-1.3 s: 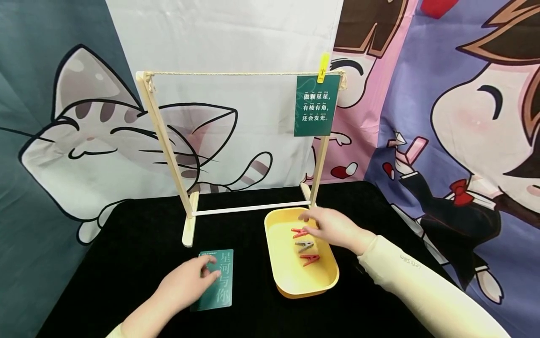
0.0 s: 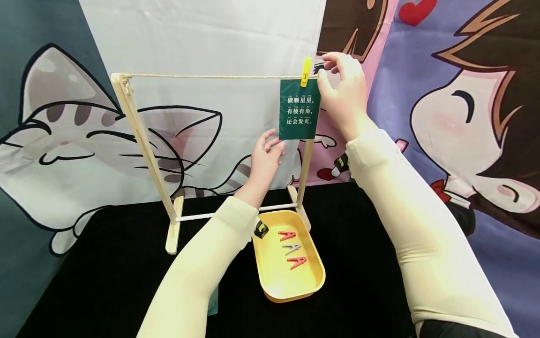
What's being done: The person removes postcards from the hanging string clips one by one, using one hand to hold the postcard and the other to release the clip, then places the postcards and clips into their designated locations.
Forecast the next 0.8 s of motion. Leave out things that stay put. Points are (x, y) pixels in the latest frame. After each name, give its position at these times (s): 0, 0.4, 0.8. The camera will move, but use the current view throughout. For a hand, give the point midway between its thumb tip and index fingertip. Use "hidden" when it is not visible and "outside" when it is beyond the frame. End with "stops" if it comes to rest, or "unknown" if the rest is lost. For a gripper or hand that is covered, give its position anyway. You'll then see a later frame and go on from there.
right hand: (322, 61) (310, 58) (306, 55)

